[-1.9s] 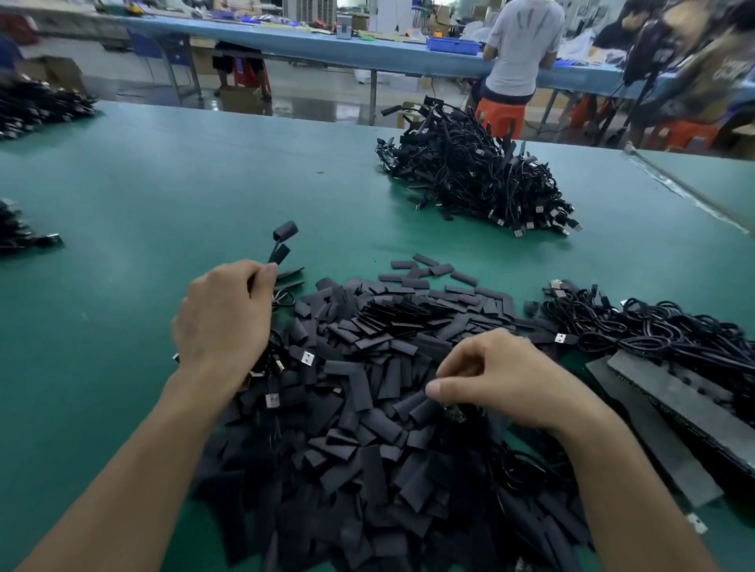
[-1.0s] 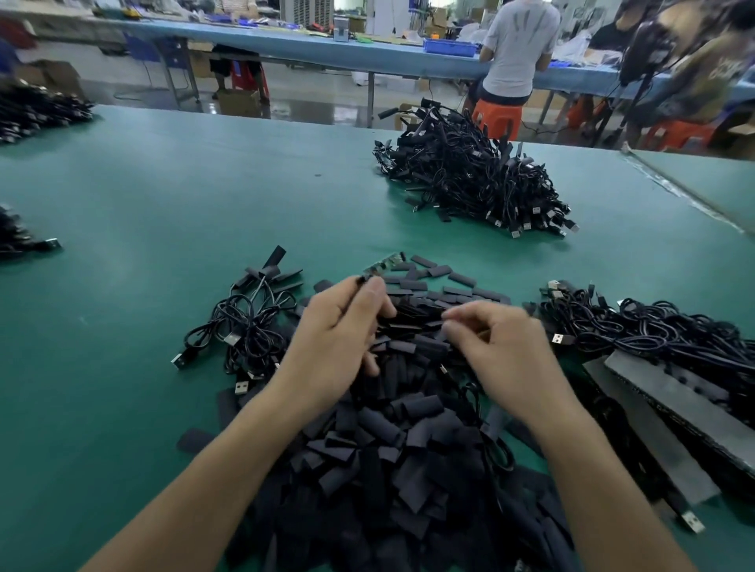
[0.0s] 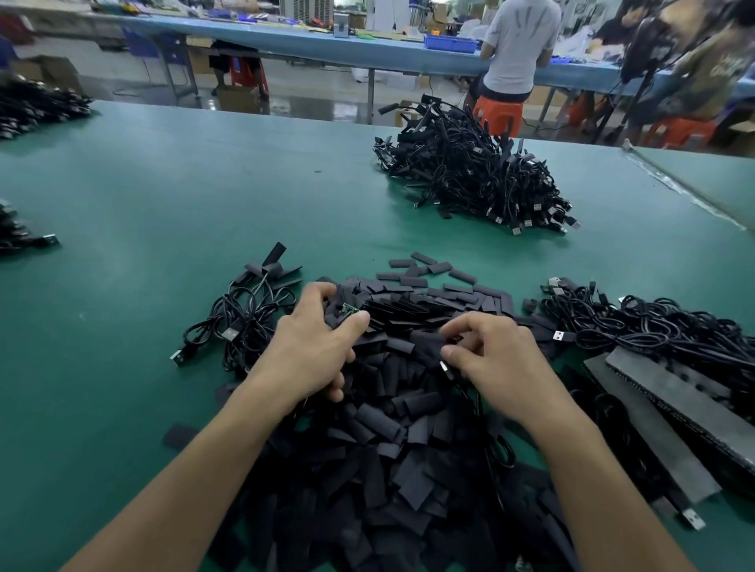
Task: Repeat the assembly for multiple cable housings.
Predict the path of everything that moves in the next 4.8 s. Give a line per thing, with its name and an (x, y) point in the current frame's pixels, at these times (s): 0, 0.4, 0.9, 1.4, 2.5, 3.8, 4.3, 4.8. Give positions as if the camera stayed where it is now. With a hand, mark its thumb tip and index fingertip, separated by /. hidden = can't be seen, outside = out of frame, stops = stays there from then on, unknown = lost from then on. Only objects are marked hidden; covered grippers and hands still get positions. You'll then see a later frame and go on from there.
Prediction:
black USB cable with circuit board: (344, 310) (373, 325) (395, 304) (393, 306) (391, 306) (395, 321) (406, 313) (408, 315)
flat black sleeve: (428, 342) (446, 346) (419, 315) (419, 327) (433, 312) (425, 325) (430, 314) (433, 317)
left hand: (361, 309)/(342, 298) (362, 317)/(367, 335) (380, 304)/(389, 326) (399, 312)/(404, 342) (369, 298)/(345, 336) (386, 309)/(361, 349) (400, 314)/(400, 317) (394, 320)/(403, 318)
right hand: (441, 345)/(438, 343) (434, 345)/(432, 334) (430, 321)/(418, 310) (402, 342)/(398, 307) (437, 318)/(432, 300) (417, 330)/(408, 314) (433, 316)/(426, 301) (425, 324)/(423, 300)

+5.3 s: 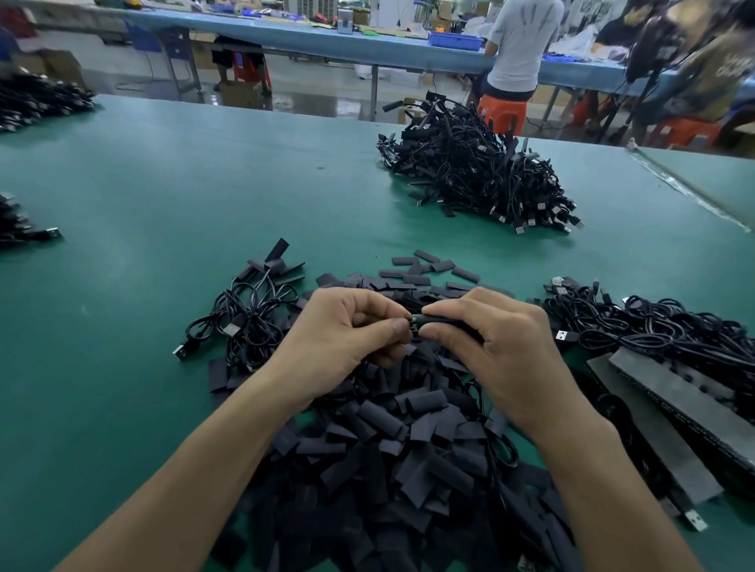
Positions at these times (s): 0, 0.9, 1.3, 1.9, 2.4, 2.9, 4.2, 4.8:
black USB cable with circuit board: (413, 322) (408, 329) (400, 310) (407, 301) (285, 263) (265, 280) (260, 317) hidden
flat black sleeve: (438, 322) (436, 334) (424, 303) (431, 292) (292, 224) hidden hidden hidden
bunch of cables with joined circuit boards: hidden hidden hidden hidden hidden (523, 344) (441, 318) (589, 290)
black USB cable with circuit board: hidden hidden hidden hidden hidden hidden (418, 326) (342, 253)
left hand: (403, 326)/(408, 325) (403, 334)/(409, 341) (392, 315)/(399, 324) (405, 316)/(406, 312) (302, 252)/(298, 265) (288, 271)/(272, 260) (438, 342)/(429, 339) (335, 222)/(348, 239)
right hand: (424, 327)/(421, 306) (417, 341)/(414, 313) (424, 307)/(438, 276) (449, 287)/(456, 282) (502, 311)/(488, 298) (499, 359)/(533, 330) (433, 323)/(414, 326) (568, 268)/(552, 256)

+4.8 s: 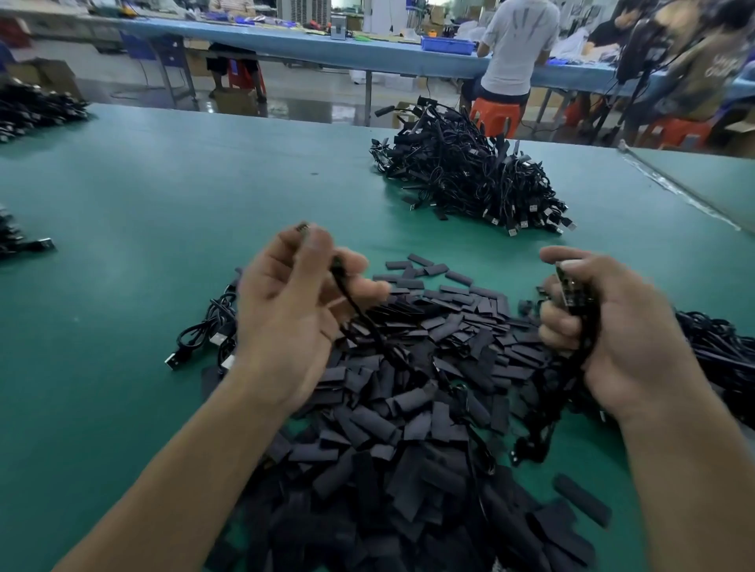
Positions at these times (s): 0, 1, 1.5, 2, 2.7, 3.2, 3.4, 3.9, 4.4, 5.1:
bunch of cables with joined circuit boards: (573, 295) (460, 379) stops
black USB cable with circuit board: (330, 262) (375, 310) (388, 317) (390, 316) (393, 328) (394, 328) (388, 336) (384, 324) stops
flat black sleeve: hidden hidden hidden (439, 331) (420, 337) (422, 341) (432, 336) hidden hidden hidden
flat black sleeve: hidden hidden hidden hidden hidden hidden hidden hidden (469, 323) (415, 339)
left hand: (323, 231)/(336, 247) (364, 315)/(371, 320) (367, 327)/(391, 331) (379, 332)/(400, 333) (394, 327)/(399, 343) (395, 331)/(395, 347) (396, 347)/(391, 359) (385, 338)/(392, 341) (393, 344)/(394, 341) (399, 318)/(398, 333)
right hand: (557, 272)/(540, 259) (486, 321)/(480, 323) (432, 347)/(426, 317) (443, 334)/(433, 323) (398, 349)/(398, 318) (396, 351)/(396, 325) (419, 331)/(416, 328) (463, 313)/(457, 307) (481, 324)/(469, 315) (394, 355)/(387, 327)

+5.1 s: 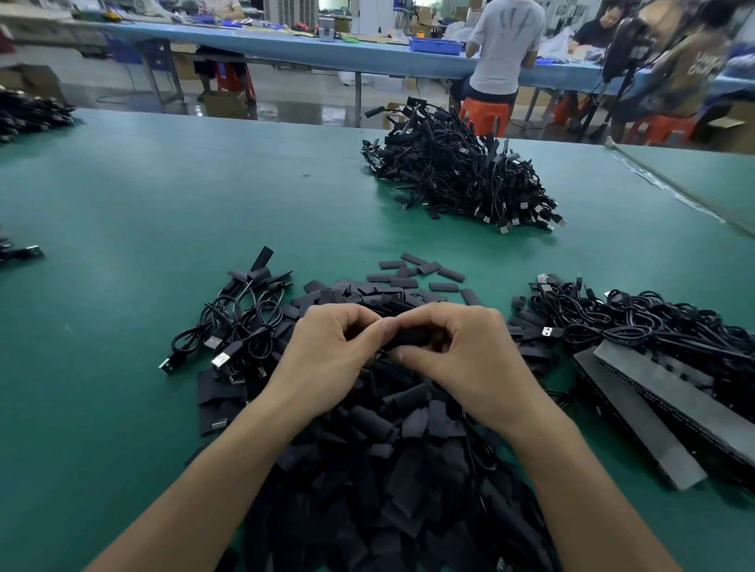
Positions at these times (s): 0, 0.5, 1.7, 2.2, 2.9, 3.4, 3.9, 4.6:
black USB cable with circuit board: (383, 323) (389, 318) (402, 339) (398, 339) (396, 339) (395, 340) (395, 346) (379, 323)
flat black sleeve: (412, 337) (417, 334) (430, 340) (427, 347) (428, 337) (424, 339) (425, 343) (400, 311)
left hand: (395, 317)/(395, 332) (386, 320)/(391, 324) (388, 331)/(396, 333) (397, 341)/(398, 328) (394, 336)/(395, 345) (390, 336)/(393, 354) (391, 340)/(398, 352) (375, 321)/(384, 336)
right hand: (392, 354)/(383, 326) (398, 346)/(394, 312) (413, 357)/(411, 333) (403, 363)/(393, 333) (410, 349)/(407, 319) (404, 352)/(402, 318) (404, 352)/(400, 327) (399, 317)/(412, 279)

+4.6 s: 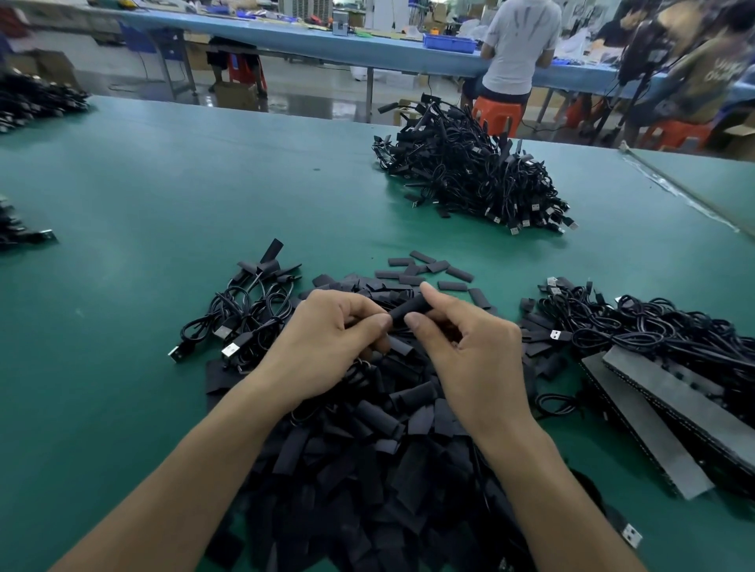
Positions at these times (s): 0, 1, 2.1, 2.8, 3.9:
bunch of cables with joined circuit boards: (462, 376) (462, 376) (462, 376) (460, 373) (441, 327)
black USB cable with circuit board: (389, 318) (273, 263) (264, 313) stops
flat black sleeve: (409, 308) (292, 225) hidden hidden hidden
flat black sleeve: hidden (477, 338) (416, 316) (406, 334) hidden
left hand: (383, 317)/(392, 332) (271, 266)/(269, 271) (427, 343)/(430, 332) (419, 356)/(404, 318) (449, 348)/(441, 349)
right hand: (408, 313)/(423, 276) (452, 344)/(467, 322) (424, 336)/(422, 325) (458, 378)/(460, 344) (440, 322)/(437, 334)

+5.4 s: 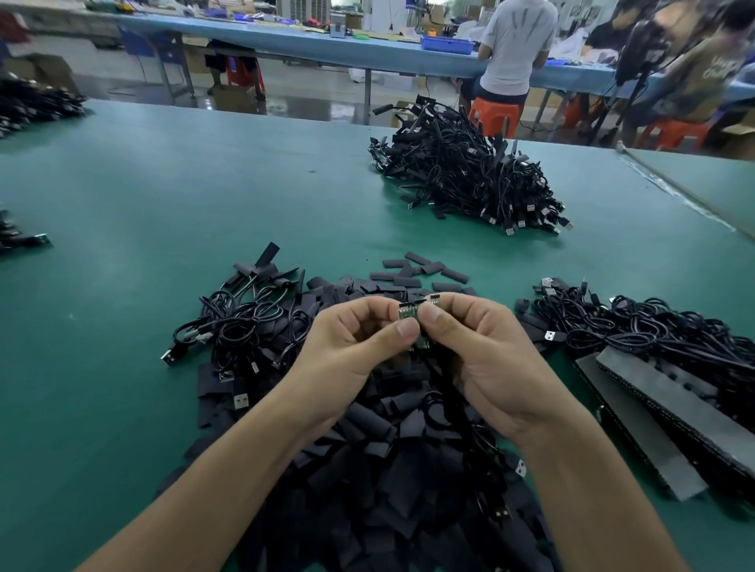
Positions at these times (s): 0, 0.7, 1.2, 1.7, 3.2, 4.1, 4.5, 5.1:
bunch of cables with joined circuit boards: (425, 316) (529, 323) hidden hidden hidden hidden hidden hidden
black USB cable with circuit board: (407, 314) (312, 225) (375, 301) (388, 307) (377, 311) (390, 317) (394, 317) (394, 325)
flat black sleeve: hidden hidden (416, 350) (424, 331) (404, 373) stops
flat black sleeve: hidden hidden hidden hidden (444, 353) (416, 331) (420, 333) (424, 340)
left hand: (417, 331)/(414, 331) (309, 226)/(327, 230) (362, 309)/(381, 280) (391, 330)/(401, 331) (387, 353)/(386, 338) (398, 324)/(397, 339) (399, 324)/(402, 341) (400, 332)/(400, 348)
right hand: (419, 309)/(401, 318) (500, 324)/(492, 310) (406, 351)/(410, 326) (428, 326)/(429, 320) (428, 352)/(433, 322) (403, 344)/(411, 320) (397, 343)/(399, 315) (402, 349)/(400, 332)

